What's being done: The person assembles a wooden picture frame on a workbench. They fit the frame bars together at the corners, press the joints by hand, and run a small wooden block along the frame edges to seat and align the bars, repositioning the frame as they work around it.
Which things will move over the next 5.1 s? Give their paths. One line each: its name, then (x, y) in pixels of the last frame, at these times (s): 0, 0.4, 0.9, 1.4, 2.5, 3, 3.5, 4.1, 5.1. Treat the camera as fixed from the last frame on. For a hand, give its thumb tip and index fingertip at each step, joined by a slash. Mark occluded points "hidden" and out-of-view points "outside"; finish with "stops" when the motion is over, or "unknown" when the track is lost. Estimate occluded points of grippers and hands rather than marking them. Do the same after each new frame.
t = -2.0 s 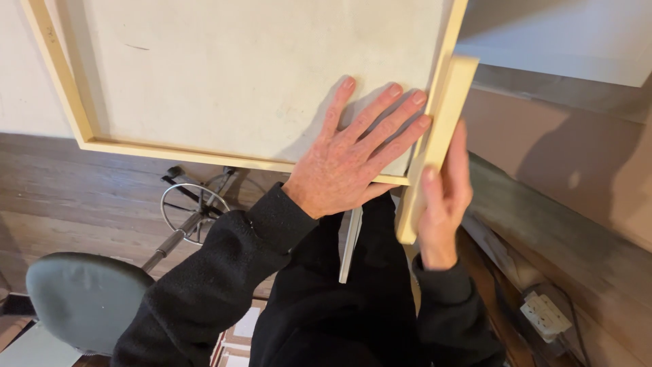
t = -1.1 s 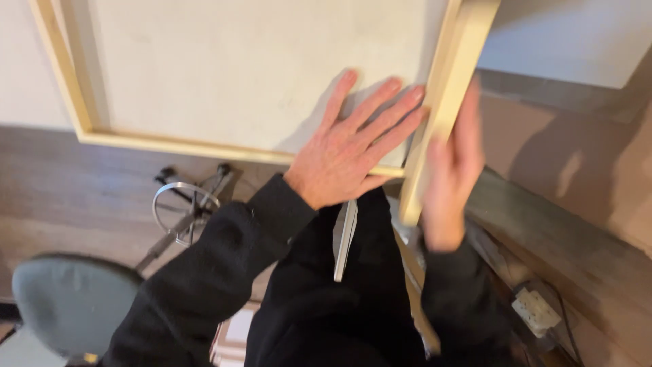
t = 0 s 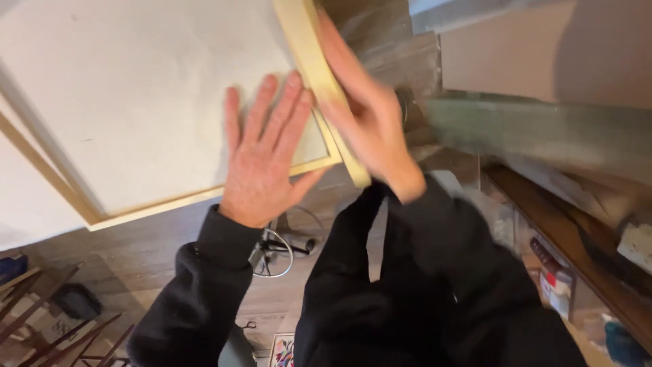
long pale wooden sanding block: (320, 82) (332, 104) (313, 57) (316, 64) (326, 53) (332, 70) (323, 41) outside outside
left hand: (333, 169)/(306, 96) (337, 167)/(307, 94) (335, 162)/(308, 90) (333, 168)/(307, 92) (331, 177)/(298, 92) (322, 183)/(294, 86) (321, 173)/(300, 75) (328, 172)/(313, 87) (327, 168)/(310, 87)
right hand: (321, 102)/(324, 44) (332, 134)/(333, 76) (322, 86)/(323, 25) (323, 105)/(328, 43) (330, 107)/(355, 46) (329, 104)/(346, 39) (317, 43)/outside outside outside

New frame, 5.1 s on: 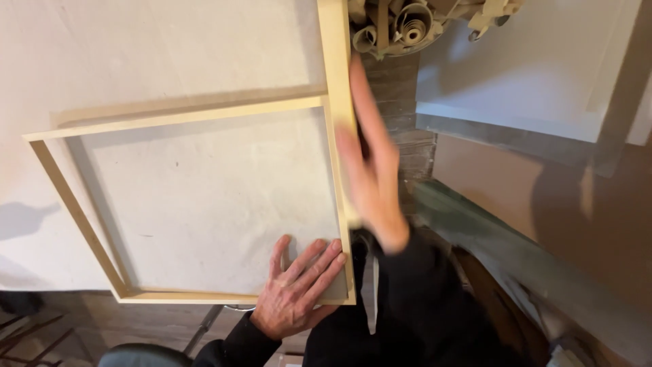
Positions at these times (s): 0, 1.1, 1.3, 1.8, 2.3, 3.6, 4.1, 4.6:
long pale wooden sanding block: (341, 107) (352, 168) (352, 168) (354, 141) (343, 100) (345, 78) (341, 86) (356, 125)
right hand: (342, 145)/(357, 95) (346, 158)/(366, 110) (348, 180)/(367, 134) (349, 151)/(366, 105) (343, 128)/(357, 80) (343, 127)/(357, 77) (341, 121)/(357, 68) (357, 165)/(374, 106)

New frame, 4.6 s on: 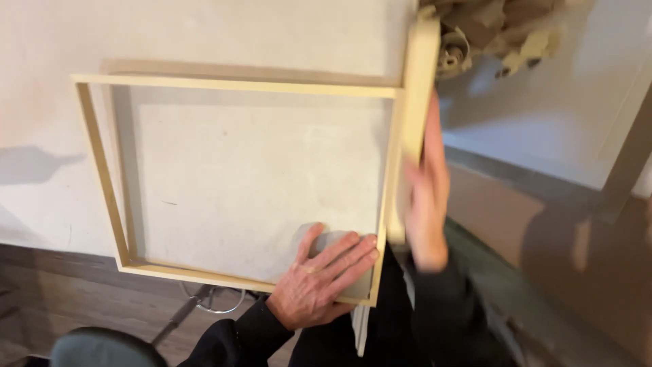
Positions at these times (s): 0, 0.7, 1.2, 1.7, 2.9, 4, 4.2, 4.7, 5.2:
long pale wooden sanding block: (413, 131) (428, 98) (421, 103) (409, 147) (401, 287) (420, 167) (393, 284) (381, 277) (413, 202)
left hand: (356, 309)/(373, 251) (358, 315)/(377, 250) (356, 308)/(374, 248) (361, 301)/(376, 243) (372, 301)/(384, 239) (360, 296)/(380, 241) (354, 291)/(379, 239) (359, 294)/(375, 240) (362, 296)/(375, 238)
right hand: (409, 170)/(432, 115) (424, 133)/(452, 81) (418, 137)/(446, 92) (403, 169)/(422, 125) (395, 298)/(422, 255) (411, 193)/(442, 147) (392, 273)/(419, 233) (375, 273)/(391, 241) (409, 201)/(437, 156)

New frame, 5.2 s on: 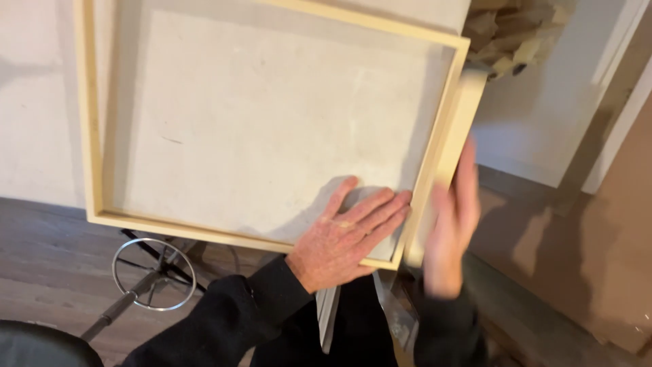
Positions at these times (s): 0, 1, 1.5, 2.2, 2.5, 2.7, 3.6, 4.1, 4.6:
long pale wooden sanding block: (446, 168) (472, 65) (476, 65) (407, 242) (447, 84) (402, 253) (399, 275) (390, 279) (495, 162)
left hand: (379, 271)/(403, 205) (382, 266)/(406, 208) (376, 268)/(405, 207) (377, 276)/(398, 209) (386, 275)/(400, 207) (378, 267)/(397, 204) (379, 275)/(397, 208) (368, 275)/(391, 212) (381, 278)/(400, 211)
right hand: (444, 166)/(473, 124) (455, 107)/(488, 54) (472, 90)/(503, 50) (401, 248)/(421, 213) (441, 106)/(472, 60) (396, 259)/(417, 229) (396, 276)/(420, 243) (379, 289)/(397, 263) (503, 157)/(516, 157)

